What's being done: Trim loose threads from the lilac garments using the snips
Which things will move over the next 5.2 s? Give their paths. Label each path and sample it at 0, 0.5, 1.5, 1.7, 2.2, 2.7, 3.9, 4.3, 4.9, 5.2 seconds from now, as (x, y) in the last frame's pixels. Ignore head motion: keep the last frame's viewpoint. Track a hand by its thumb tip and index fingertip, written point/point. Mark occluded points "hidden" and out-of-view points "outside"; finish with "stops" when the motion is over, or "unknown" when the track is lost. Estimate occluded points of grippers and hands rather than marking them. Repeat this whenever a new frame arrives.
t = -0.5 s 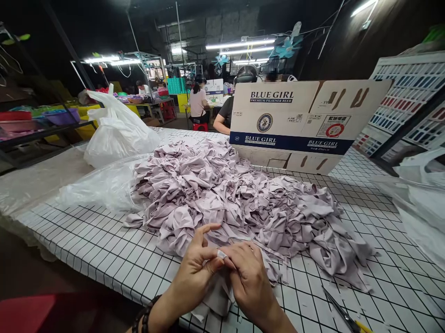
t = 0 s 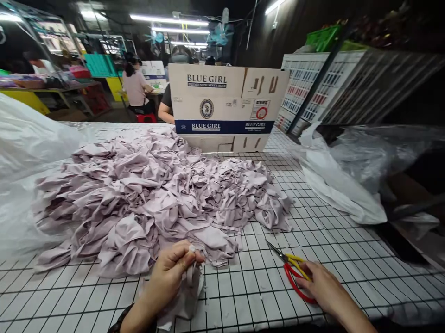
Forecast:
red and yellow handled snips: (291, 265) (286, 272) (216, 261) (215, 260) (214, 264) (213, 266) (223, 262) (275, 254) (278, 256) (278, 256)
lilac garment: (186, 291) (185, 292) (180, 296) (179, 297) (179, 300) (180, 300) (179, 297) (155, 290) (115, 303) (108, 278)
left hand: (199, 251)/(203, 264) (208, 247)/(217, 257) (197, 253)/(197, 272) (197, 253)/(196, 273) (195, 257)/(195, 276) (194, 258)/(200, 271) (191, 256)/(199, 272) (147, 248)/(162, 250) outside/(33, 257) (31, 250)/(71, 235)
right hand: (299, 271)/(299, 269) (275, 273)/(284, 271) (214, 264)/(224, 259) (215, 261)/(225, 256) (211, 266)/(223, 261) (213, 268)/(223, 263) (225, 259)/(240, 260) (270, 252)/(273, 255) (179, 273)/(175, 269) (217, 281)/(212, 292)

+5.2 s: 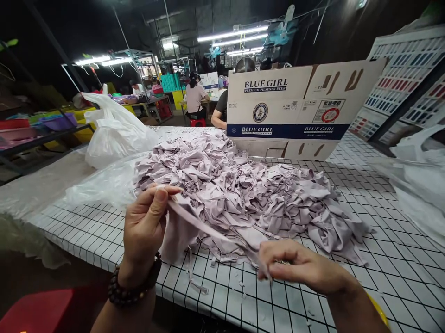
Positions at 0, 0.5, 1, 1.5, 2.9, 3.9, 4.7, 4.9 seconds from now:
red and yellow handled snips: (379, 310) (379, 310) (379, 310) (379, 310) (379, 310) (379, 310) (336, 280) (338, 288)
lilac garment: (188, 227) (213, 246) (233, 275) (221, 271) (237, 273) (234, 270) (239, 271) (243, 273)
left hand: (161, 192)/(173, 191) (162, 169)/(158, 196) (203, 257)/(183, 270) (196, 259)/(174, 264) (240, 232)/(249, 249) (238, 243)/(252, 256) (245, 240)/(251, 254) (249, 244)/(259, 249)
right hand: (265, 266)/(257, 276) (230, 240)/(225, 239) (273, 291)/(263, 290) (252, 253)/(242, 254) (252, 256)/(243, 256) (237, 235)/(227, 226) (342, 287)/(348, 292) (354, 314)/(360, 314)

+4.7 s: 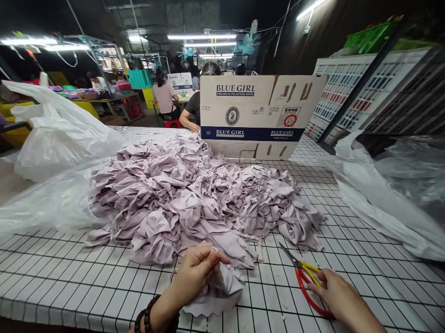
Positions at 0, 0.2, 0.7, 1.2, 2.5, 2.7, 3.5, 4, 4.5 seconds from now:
red and yellow handled snips: (303, 272) (305, 279) (263, 272) (242, 265) (241, 270) (241, 271) (243, 274) (265, 268) (302, 281)
left hand: (222, 253)/(229, 264) (226, 255)/(236, 257) (228, 256)/(231, 273) (221, 258)/(232, 270) (220, 262)/(226, 282) (219, 262)/(226, 283) (219, 265)/(225, 290) (216, 264)/(224, 290) (216, 262)/(229, 284)
right hand: (308, 275)/(312, 278) (318, 298)/(323, 296) (255, 283)/(270, 275) (239, 270)/(250, 266) (234, 274)/(250, 274) (234, 274)/(250, 274) (242, 278)/(255, 277) (249, 271)/(267, 269) (288, 289)/(290, 273)

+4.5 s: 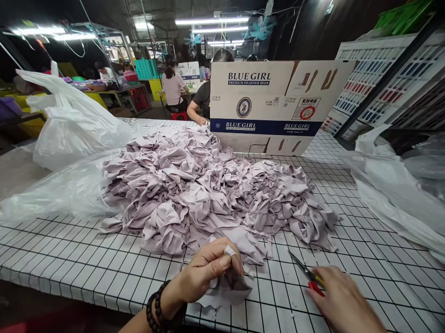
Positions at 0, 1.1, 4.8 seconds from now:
red and yellow handled snips: (313, 279) (332, 287) (332, 287)
lilac garment: (228, 285) (208, 262) (169, 151)
left hand: (231, 257)/(243, 280) (156, 242)/(158, 249) (165, 208)/(171, 203)
right hand: (298, 286)/(300, 271) (232, 230)/(231, 244) (175, 141)/(186, 149)

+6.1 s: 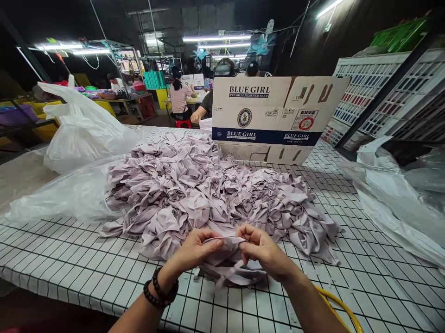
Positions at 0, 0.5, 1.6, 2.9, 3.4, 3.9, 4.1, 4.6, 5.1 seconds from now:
red and yellow handled snips: (334, 302) (334, 302) (334, 302) (334, 302) (314, 295) (328, 299) (297, 294) (266, 276) (266, 277)
lilac garment: (228, 257) (226, 258) (230, 227) (238, 242) (241, 238) (239, 241) (237, 238) stops
left hand: (224, 242)/(224, 247) (229, 258)/(253, 282) (241, 226)/(232, 218) (239, 264)/(244, 275) (244, 258)/(248, 275) (244, 254)/(251, 266) (246, 256)/(252, 272) (245, 260)/(245, 278) (247, 262)/(249, 279)
right hand: (236, 243)/(238, 243) (241, 244)/(240, 255) (265, 273)/(257, 274) (246, 258)/(238, 256) (308, 289)/(304, 287) (322, 305)/(330, 302) (285, 300)/(298, 290) (261, 280)/(271, 273) (258, 279)/(271, 275)

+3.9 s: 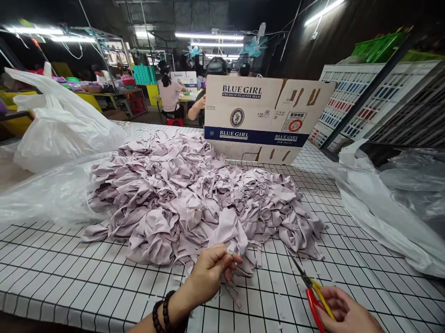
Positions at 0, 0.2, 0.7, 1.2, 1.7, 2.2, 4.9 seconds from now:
red and yellow handled snips: (313, 291) (286, 289) (256, 274) (256, 275) (254, 275) (255, 277) (315, 296)
lilac garment: (230, 240) (228, 238) (227, 237) (227, 235) (227, 236) (228, 238) (228, 262)
left hand: (236, 254)/(242, 265) (238, 255)/(243, 271) (236, 260)/(237, 278) (238, 262)/(240, 279) (236, 264)/(239, 279) (238, 265)/(239, 281) (194, 243)/(196, 241)
right hand: (308, 298)/(315, 294) (274, 296)/(287, 285) (252, 278)/(262, 271) (249, 277)/(261, 273) (253, 277)/(259, 270) (250, 281)/(259, 275) (266, 318)/(279, 304)

